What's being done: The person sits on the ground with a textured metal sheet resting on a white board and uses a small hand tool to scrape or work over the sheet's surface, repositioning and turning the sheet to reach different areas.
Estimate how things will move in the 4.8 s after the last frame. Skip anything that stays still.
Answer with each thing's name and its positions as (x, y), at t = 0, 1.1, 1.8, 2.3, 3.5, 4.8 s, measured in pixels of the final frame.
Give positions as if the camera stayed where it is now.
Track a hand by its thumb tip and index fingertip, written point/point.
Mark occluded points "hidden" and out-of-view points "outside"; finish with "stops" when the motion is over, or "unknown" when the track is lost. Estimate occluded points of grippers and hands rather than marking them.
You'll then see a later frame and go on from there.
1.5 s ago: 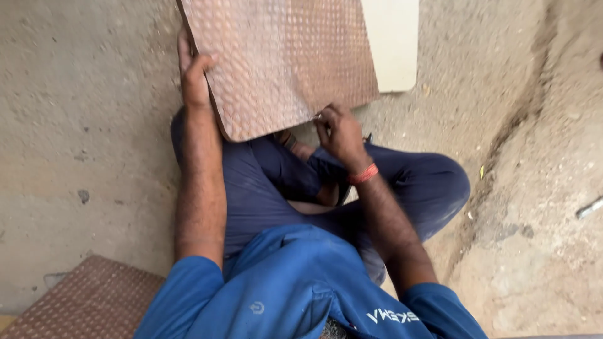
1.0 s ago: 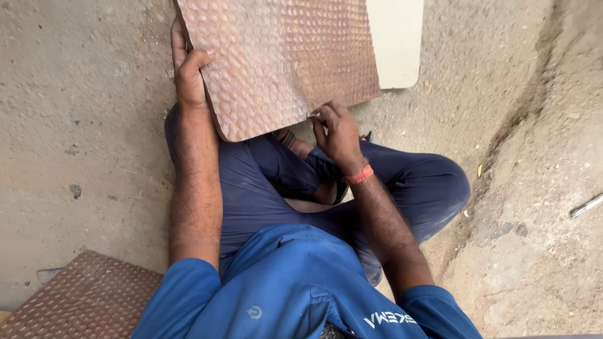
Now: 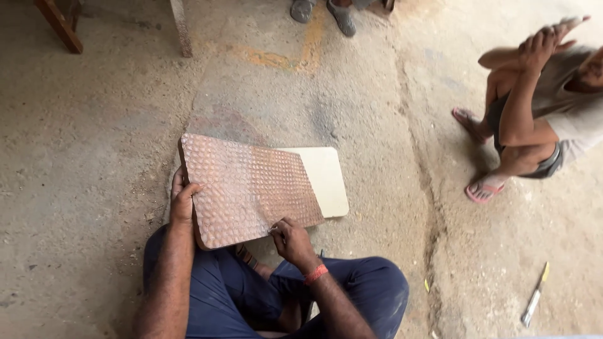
small folded sandpaper piece: (273, 229) (276, 227) (278, 228) hidden (410, 178) (319, 195)
right hand: (274, 231)/(274, 230) (276, 231)/(276, 228) (277, 233)/(277, 227) (331, 183)/(330, 181) (401, 167)/(438, 166) (313, 183)/(315, 186)

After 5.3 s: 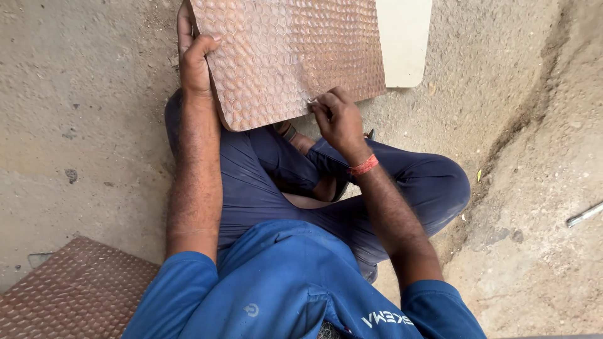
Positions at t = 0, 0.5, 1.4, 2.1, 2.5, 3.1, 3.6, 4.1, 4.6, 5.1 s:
small folded sandpaper piece: (313, 103) (310, 105) (310, 104) (311, 105) (312, 110) stops
left hand: (212, 44)/outside (212, 46)/outside (217, 51)/(206, 5) (213, 49)/(203, 3) (214, 48)/(203, 2) (213, 50)/(202, 7) (223, 49)/outside (220, 52)/(214, 1) stops
right hand: (315, 107)/(318, 103) (313, 107)/(314, 103) (315, 109)/(316, 103) (314, 108)/(314, 100) (315, 111)/(314, 107) (316, 114)/(314, 109) (315, 118)/(316, 111) (316, 118)/(316, 108) (316, 122)/(314, 114) (319, 120)/(315, 109)

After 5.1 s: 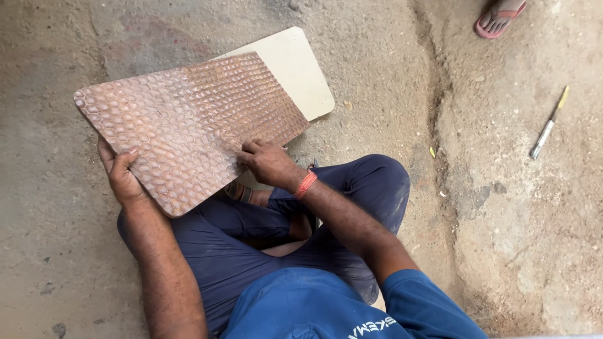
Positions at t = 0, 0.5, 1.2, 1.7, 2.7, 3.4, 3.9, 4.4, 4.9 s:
small folded sandpaper piece: (238, 161) (242, 161) (241, 161) (236, 161) (227, 163) (224, 166) (225, 167) (228, 153) (220, 157)
left hand: (134, 156)/(112, 120) (132, 156)/(110, 122) (134, 153)/(111, 121) (134, 166)/(110, 139) (129, 167)/(102, 138) stops
right hand: (248, 165)/(240, 158) (247, 167)/(245, 162) (247, 168)/(245, 165) (253, 173)/(245, 172) (232, 167)/(231, 161) (229, 169)/(229, 166) (228, 172)/(228, 170) (231, 155)/(231, 152) (223, 157)/(225, 153)

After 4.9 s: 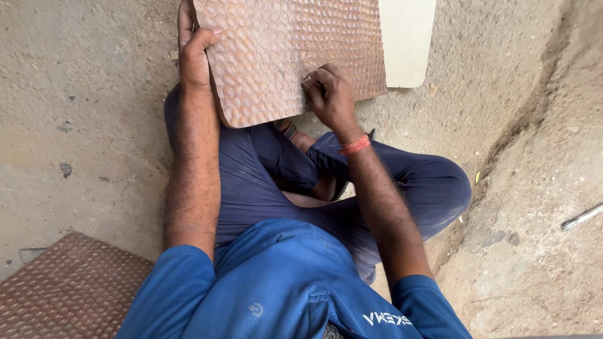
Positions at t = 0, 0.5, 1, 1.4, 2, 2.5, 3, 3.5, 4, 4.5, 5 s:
brown textured sheet: (290, 40) (290, 41) (289, 41) (282, 41) (282, 57) (283, 47) (294, 53) (283, 56) (279, 52) (285, 50) (298, 50)
small folded sandpaper piece: (307, 79) (308, 81) (306, 88) hidden hidden hidden hidden hidden hidden hidden outside
left hand: (213, 38)/outside (214, 38)/outside (213, 40)/outside (214, 44)/(203, 4) (219, 51)/outside (219, 54)/(211, 8) (237, 59)/(223, 1) (222, 53)/(214, 7) (215, 53)/(209, 6) (225, 49)/outside (240, 53)/(232, 4)
right hand: (310, 82)/(314, 78) (311, 89)/(310, 87) (308, 89)/(308, 88) (317, 100)/(315, 95) (312, 105)/(314, 102) (314, 103)/(317, 94) (314, 108)/(318, 103) (309, 112)/(312, 104) (313, 110)/(314, 103) outside outside

